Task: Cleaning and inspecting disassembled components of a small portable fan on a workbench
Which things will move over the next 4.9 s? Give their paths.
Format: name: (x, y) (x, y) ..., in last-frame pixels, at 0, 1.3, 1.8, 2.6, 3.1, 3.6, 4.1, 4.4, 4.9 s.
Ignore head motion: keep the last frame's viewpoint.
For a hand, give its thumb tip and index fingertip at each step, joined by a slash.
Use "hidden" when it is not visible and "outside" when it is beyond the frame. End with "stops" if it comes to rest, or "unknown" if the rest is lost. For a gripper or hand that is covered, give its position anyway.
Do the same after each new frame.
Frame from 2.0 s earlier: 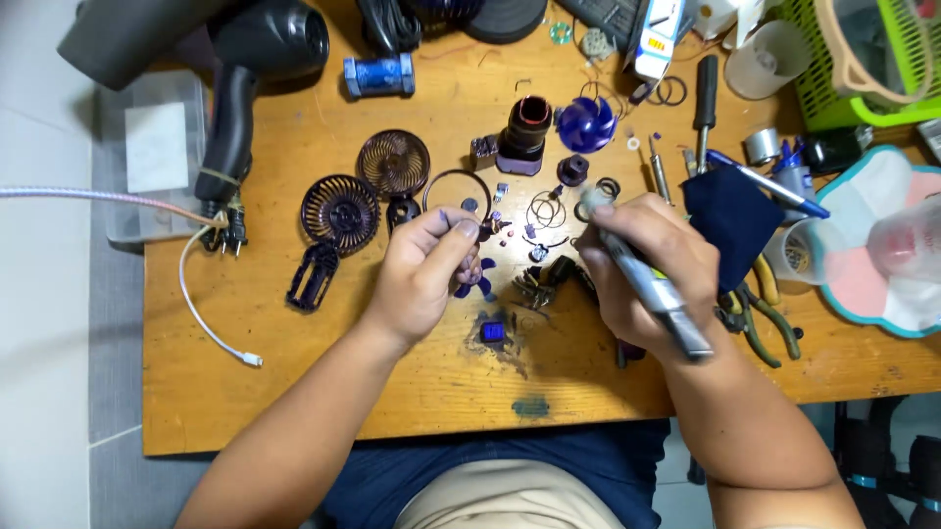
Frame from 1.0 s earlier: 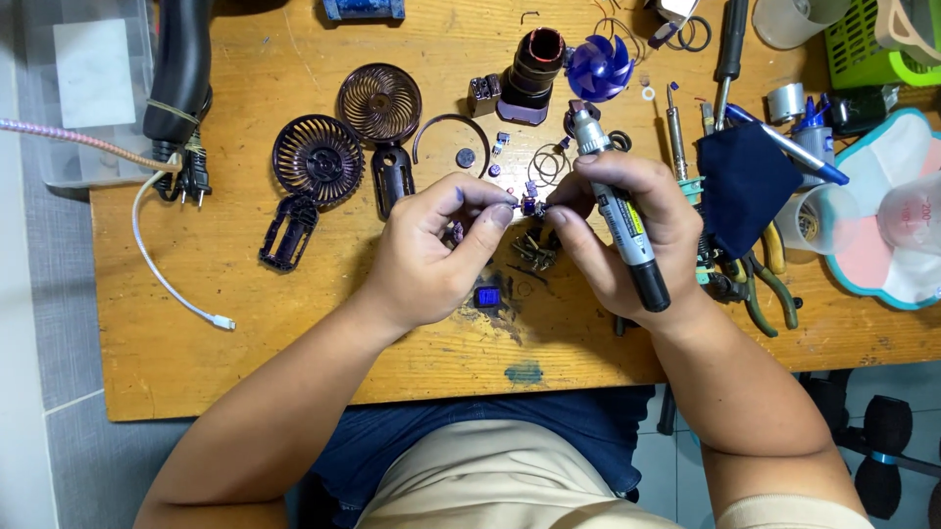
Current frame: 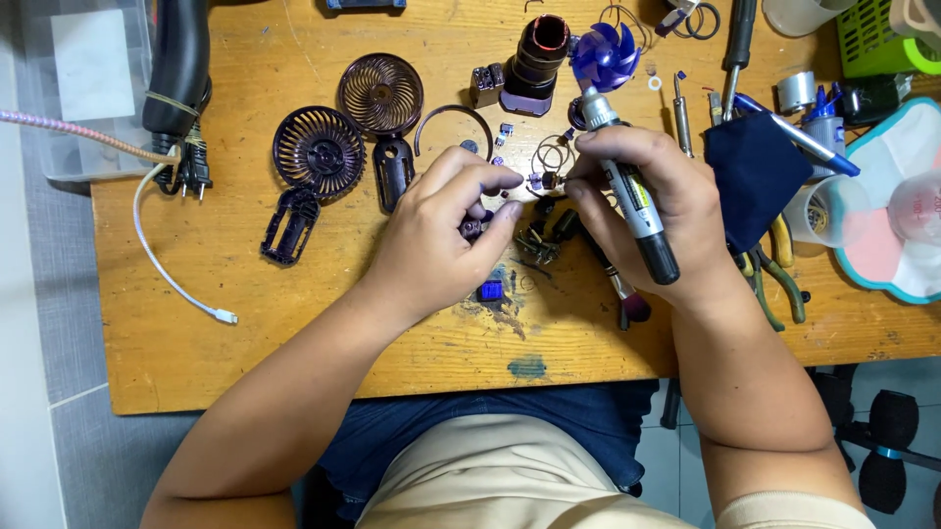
black and grey marker pen: (631, 188) (661, 184) (662, 233) (637, 249) (633, 261) (636, 258) (636, 252) (630, 252) (627, 254)
small copper-wound motor rotor: (547, 181) (536, 203) (516, 180) stops
left hand: (508, 206)/(519, 183) (522, 219)/(521, 219) (509, 200)/(508, 203) (510, 204)/(506, 215) stops
right hand: (577, 180)/(580, 141) (614, 174)/(617, 128) (594, 226)/(601, 174) (566, 230)/(582, 191) (561, 247)/(575, 203) (563, 242)/(578, 195) (567, 237)/(582, 189) (562, 239)/(578, 188) (559, 241)/(575, 191)

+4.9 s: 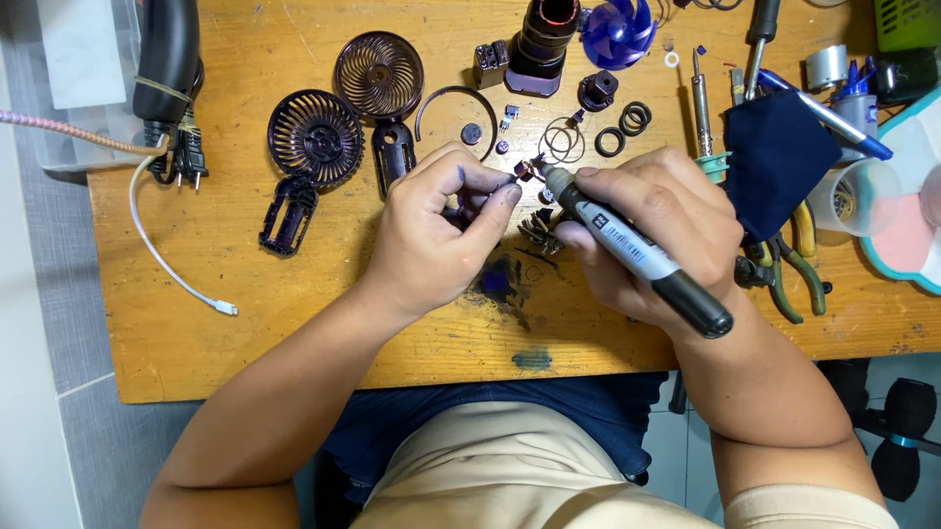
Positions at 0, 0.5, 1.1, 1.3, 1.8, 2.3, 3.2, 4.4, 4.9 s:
black and grey marker pen: (635, 248) (639, 246) (633, 248) (639, 245) (643, 246) stops
left hand: (511, 189)/(502, 200) (509, 191)/(500, 201) (510, 190)/(498, 199) (510, 190)/(500, 198) (511, 192)/(500, 198) (510, 190)/(496, 200) (510, 191)/(495, 199) (503, 187)/(491, 206) (497, 181)/(486, 215)
right hand: (562, 235)/(579, 180) (565, 232)/(586, 179) (560, 232)/(579, 181) (564, 230)/(585, 177) stops

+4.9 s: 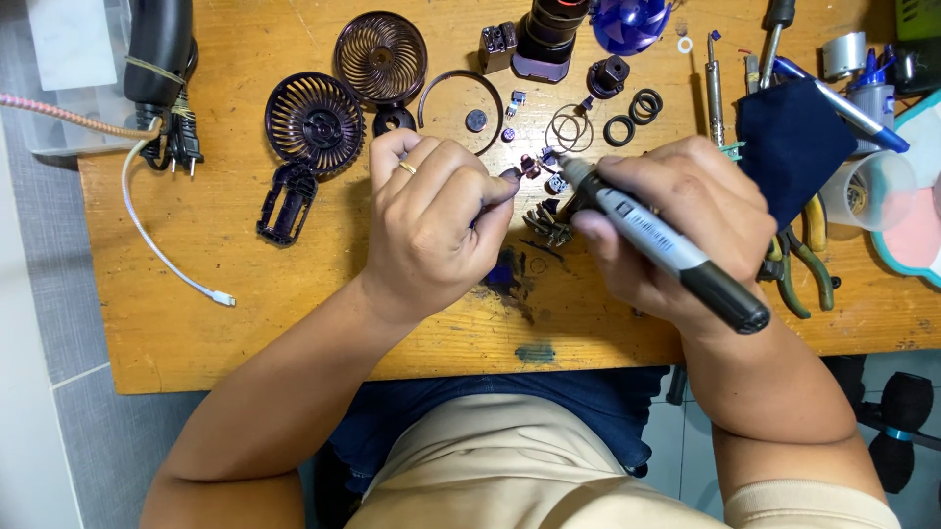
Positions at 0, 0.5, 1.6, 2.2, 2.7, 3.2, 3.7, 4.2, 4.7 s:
black and grey marker pen: (662, 242) (679, 239) (722, 222) (681, 239) (665, 236) (681, 238) (672, 220) (707, 222) (729, 182)
left hand: (504, 169)/(491, 205) (506, 173)/(494, 205) (519, 178)/(503, 172) (521, 183)/(504, 180) (523, 183)/(504, 181) (521, 183)/(502, 181) (519, 181)/(504, 180) (509, 172)/(499, 181) (502, 172)/(498, 175)
right hand: (580, 221)/(604, 168) (600, 213)/(620, 166) (641, 194)/(657, 145) (602, 213)/(620, 162) (582, 212)/(604, 165) (600, 211)/(621, 167) (599, 196)/(622, 148) (624, 204)/(635, 153) (647, 179)/(642, 140)

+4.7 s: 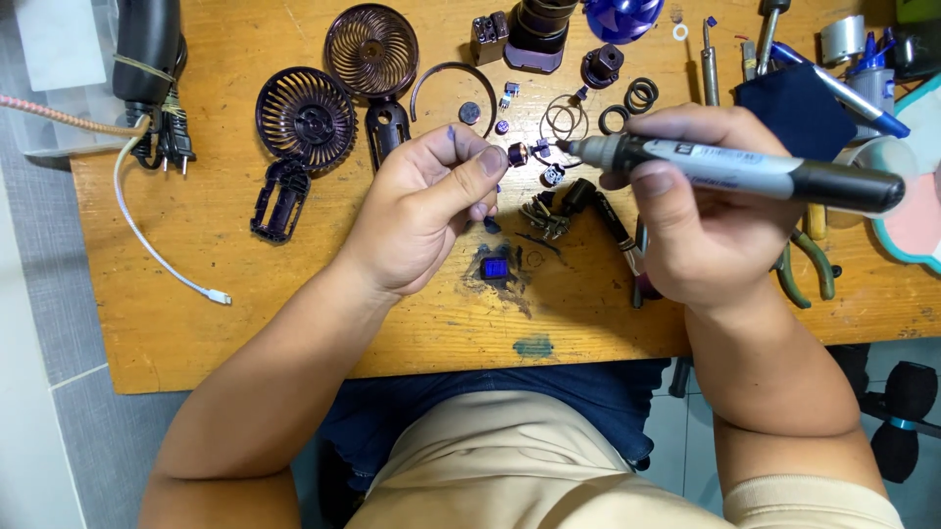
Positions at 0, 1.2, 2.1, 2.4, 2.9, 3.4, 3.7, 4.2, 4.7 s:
black and grey marker pen: (729, 169) (659, 154) (619, 149) (623, 149) (664, 147) (613, 161) (619, 156) (627, 158) (644, 162)
small copper-wound motor rotor: (519, 153) (507, 134) (517, 123) (529, 148) (537, 156) (526, 155) (530, 165) (536, 177) (529, 174)
left hand: (499, 163)/(495, 166) (488, 143)/(483, 160) (486, 143)/(491, 144) (502, 162)/(511, 166) (503, 166)/(514, 169) (498, 170)/(511, 160) (505, 179)/(518, 164) (511, 190)/(519, 172) (502, 187)/(514, 165)
right hand: (646, 167)/(641, 127) (607, 141)/(614, 84) (559, 156)/(582, 104) (536, 187)/(589, 102) (566, 179)/(637, 107) (534, 205)/(581, 117) (534, 198)/(586, 114) (541, 197)/(595, 118) (547, 194)/(610, 116)

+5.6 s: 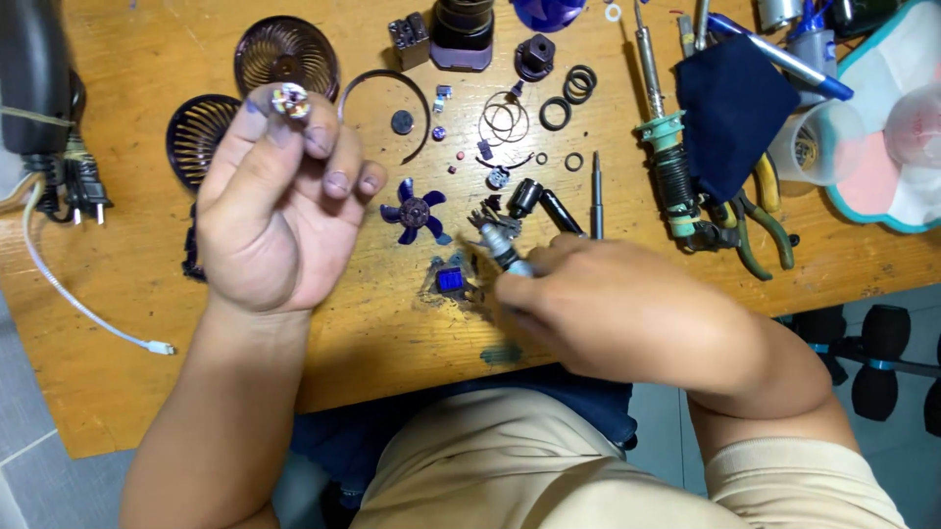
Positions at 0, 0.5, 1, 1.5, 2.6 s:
black and grey marker pen: (515, 264) (494, 266) (509, 278) stops
small copper-wound motor rotor: (290, 103) (311, 121) (363, 140) (381, 149) (405, 158)
dark blue cloth: (732, 109) (732, 109) (721, 113) hidden (774, 44)
flat metal blade tool: (687, 35) (693, 44) (699, 52) (704, 58) (660, 64)
left hand: (294, 132)/(291, 119) (316, 148)/(316, 145) (357, 160)/(358, 158) (372, 168)/(375, 152) (385, 176)/(388, 156)
right hand: (508, 321)/(522, 307) (493, 322)/(495, 289) (735, 140)/(739, 135) (711, 79)/(728, 80) (675, 91)/(680, 81)

